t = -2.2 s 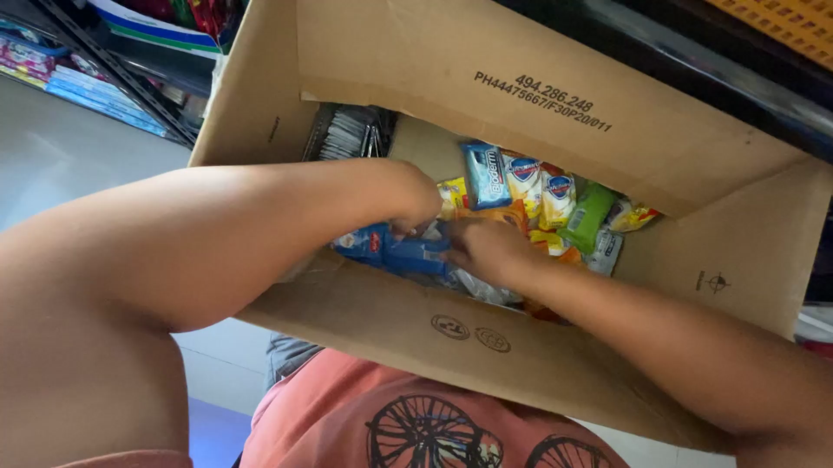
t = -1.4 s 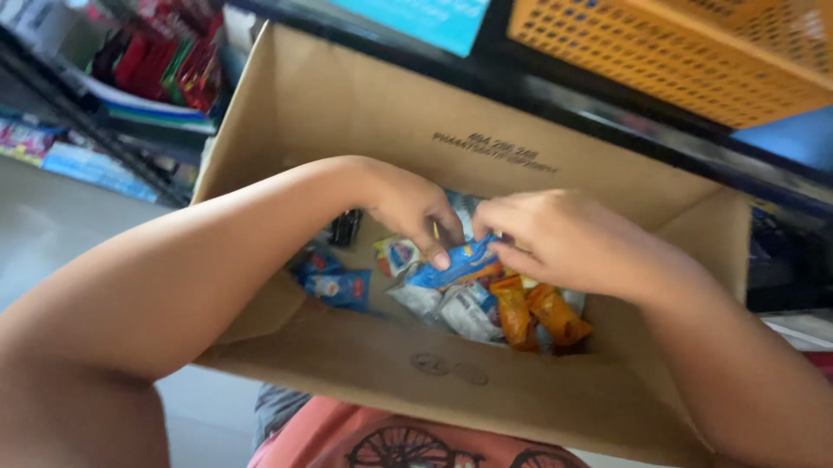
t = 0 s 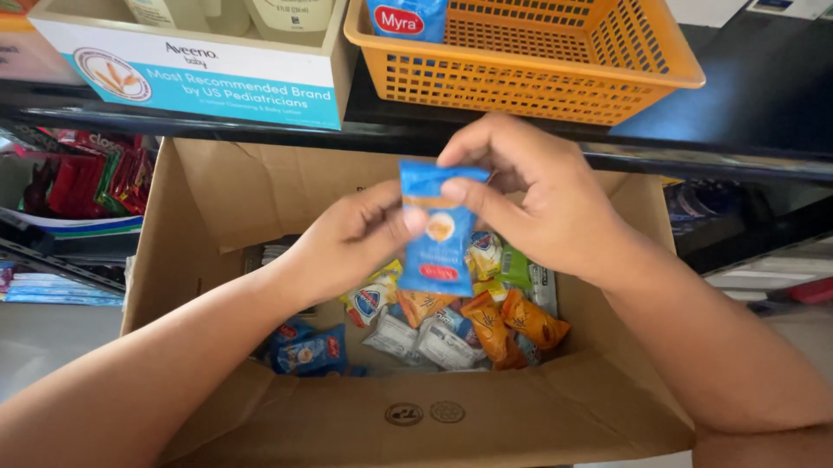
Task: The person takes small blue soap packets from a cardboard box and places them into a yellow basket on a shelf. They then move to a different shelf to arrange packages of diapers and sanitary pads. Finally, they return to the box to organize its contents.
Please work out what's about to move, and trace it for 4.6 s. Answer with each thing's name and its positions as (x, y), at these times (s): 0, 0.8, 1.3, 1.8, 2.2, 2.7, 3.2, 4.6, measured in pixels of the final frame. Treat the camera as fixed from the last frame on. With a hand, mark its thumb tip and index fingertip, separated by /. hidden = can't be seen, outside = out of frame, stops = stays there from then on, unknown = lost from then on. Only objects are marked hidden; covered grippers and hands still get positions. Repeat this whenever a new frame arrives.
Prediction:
blue Myra soap packet: (437, 227) (432, 187) (427, 196) (417, 201) (417, 211) (430, 231) hidden hidden
blue Myra soap packet: (406, 20) (406, 20) (406, 20) (406, 20) (406, 20) (406, 20) (406, 20) (438, 67)
left hand: (422, 221)/(444, 204) (406, 209)/(435, 184) (403, 215)/(440, 193) (409, 233)/(411, 180) (400, 247)/(410, 173) (423, 249)/(414, 125) (429, 183)/(452, 86) (430, 164)/(413, 115)
right hand: (453, 193)/(451, 165) (499, 145)/(498, 116) (498, 149)/(494, 129) (470, 176)/(477, 148) (431, 228)/(466, 163) (429, 252)/(444, 219) (606, 45)/outside (457, 53)/(459, 48)

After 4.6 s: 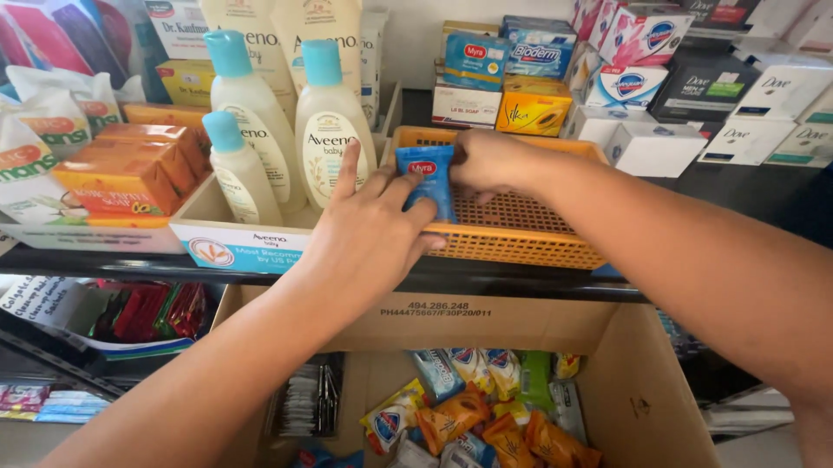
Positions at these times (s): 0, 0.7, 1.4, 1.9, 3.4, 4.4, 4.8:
blue Myra soap packet: hidden (446, 112) (430, 122) (399, 113) stops
blue Myra soap packet: (427, 183) (430, 175) (437, 197) (433, 200) (417, 164) (422, 158) (430, 163)
left hand: (434, 245)/(418, 216) (430, 249)/(425, 222) (426, 248)/(425, 232) (428, 251)/(424, 227) (439, 264)/(408, 219) (433, 255)/(416, 223) (437, 254)/(419, 220)
right hand: (452, 176)/(454, 173) (444, 133)/(447, 97) (444, 113)/(459, 102) (432, 186)/(461, 170) (408, 172)/(428, 119) (418, 180)/(451, 130) (447, 169)/(453, 137)

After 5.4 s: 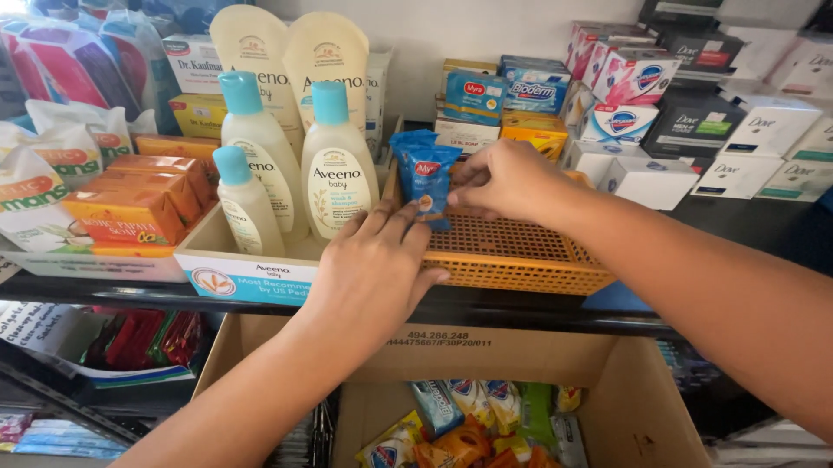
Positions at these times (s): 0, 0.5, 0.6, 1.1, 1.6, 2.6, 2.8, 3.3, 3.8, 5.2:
blue Myra soap packet: hidden outside outside outside outside outside outside (431, 437) outside outside
blue Myra soap packet: hidden outside outside outside hidden hidden hidden hidden hidden (450, 422)
left hand: (440, 279)/(416, 235) (416, 279)/(410, 251) (411, 305)/(404, 273) (399, 377)/(389, 367) (425, 428)/(419, 421) (413, 465)/(416, 450) (409, 461)/(414, 454) (442, 427)/(436, 409) outside (443, 375)/(437, 371)
right hand: (452, 202)/(456, 190) (456, 224)/(459, 207) (438, 276)/(440, 253) (418, 387)/(420, 369) (446, 442)/(446, 420) outside/(459, 459) outside/(460, 458) (486, 439)/(486, 408) (496, 446)/(479, 411) (447, 437)/(465, 401)

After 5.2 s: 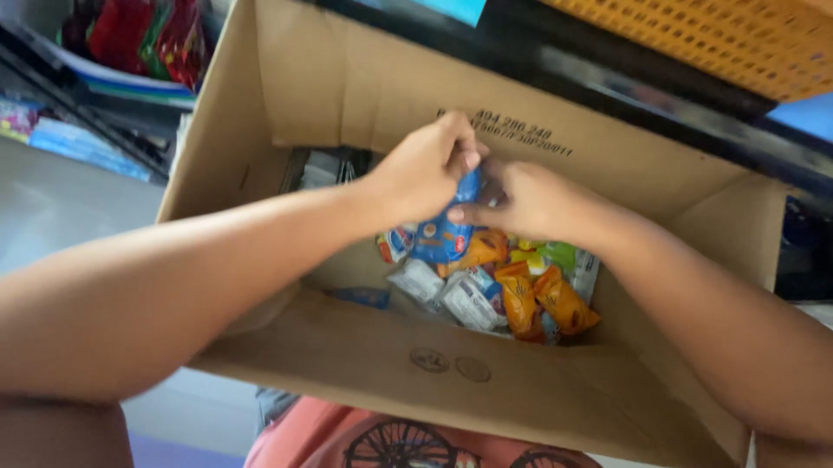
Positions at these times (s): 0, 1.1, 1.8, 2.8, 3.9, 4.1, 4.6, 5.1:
blue Myra soap packet: (461, 208) (467, 222) (508, 194) (515, 177) (500, 209) (492, 212) (506, 230) (738, 78)
left hand: (475, 154)/(469, 146) (479, 199)/(467, 194) (498, 197)/(480, 170) (458, 234)/(471, 243) (483, 259)/(484, 212) (478, 266)/(467, 212) (481, 238)/(464, 210) (602, 239)/(577, 138)
right hand: (454, 222)/(482, 192) (464, 252)/(457, 216) (516, 186)/(499, 199) (543, 145)/(519, 141) (538, 169)/(517, 156) (515, 198)/(501, 153) (545, 212)/(539, 164) (676, 169)/(761, 19)

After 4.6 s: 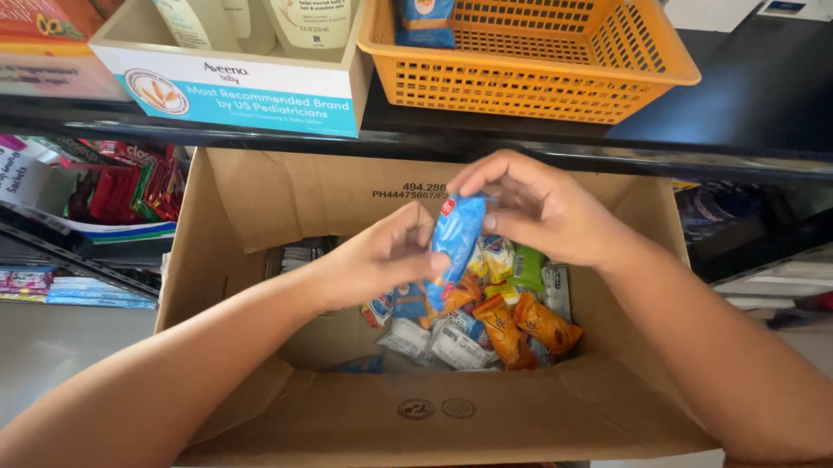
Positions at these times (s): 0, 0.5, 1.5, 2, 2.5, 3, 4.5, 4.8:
blue Myra soap packet: (409, 302) (409, 302) (409, 302) (409, 302) (409, 302) hidden (438, 301) (448, 283)
blue Myra soap packet: (454, 247) (527, 101) outside outside (435, 64) stops
left hand: (443, 261)/(429, 247) (502, 224)/(452, 163) (511, 135)/(441, 33) (503, 136)/(469, 28) (476, 245)/(484, 191) (440, 299)/(440, 282) (439, 329)/(438, 309) (454, 303)/(457, 297)
right hand: (487, 229)/(468, 194) (527, 164)/(536, 66) (460, 63)/(494, 58) (489, 63)/(516, 42) (508, 220)/(529, 176) (460, 291)/(467, 275) (468, 360)/(437, 303) (460, 327)/(451, 300)

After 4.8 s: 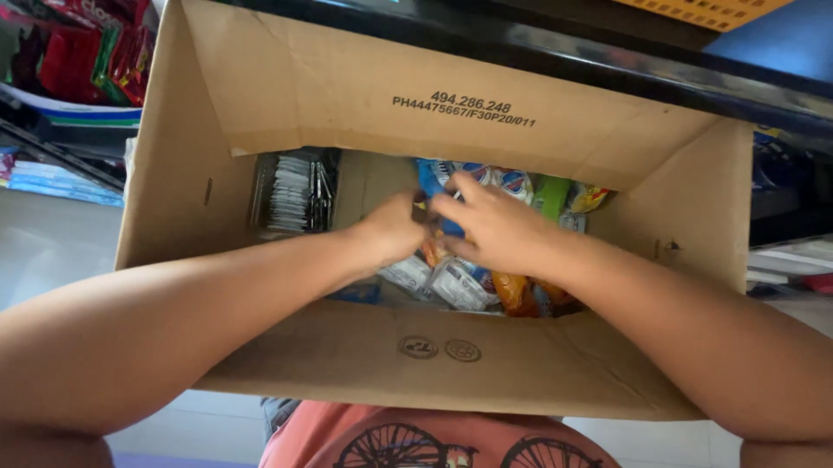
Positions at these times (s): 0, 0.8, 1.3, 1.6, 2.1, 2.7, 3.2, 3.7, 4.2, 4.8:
blue Myra soap packet: (436, 202) (489, 163) (442, 162) (443, 193) (452, 212) (501, 143) (483, 151) (508, 136) (470, 149) (472, 149)
left hand: (440, 223)/(444, 217) (440, 177)/(427, 125) (434, 167)/(416, 144) (434, 177)/(424, 164) (437, 165)/(427, 173) (450, 224)/(448, 216) (450, 211)/(443, 208) (411, 144)/(471, 174) (446, 192)/(441, 173) (441, 226)/(431, 156)
right hand: (444, 252)/(437, 221) (509, 181)/(523, 149) (461, 204)/(474, 141) (445, 227)/(443, 174) (462, 177)/(468, 174) (542, 96)/(523, 109) (531, 109)/(520, 99) (568, 80)/(553, 78) (531, 102)/(499, 65) (500, 141)/(508, 44)

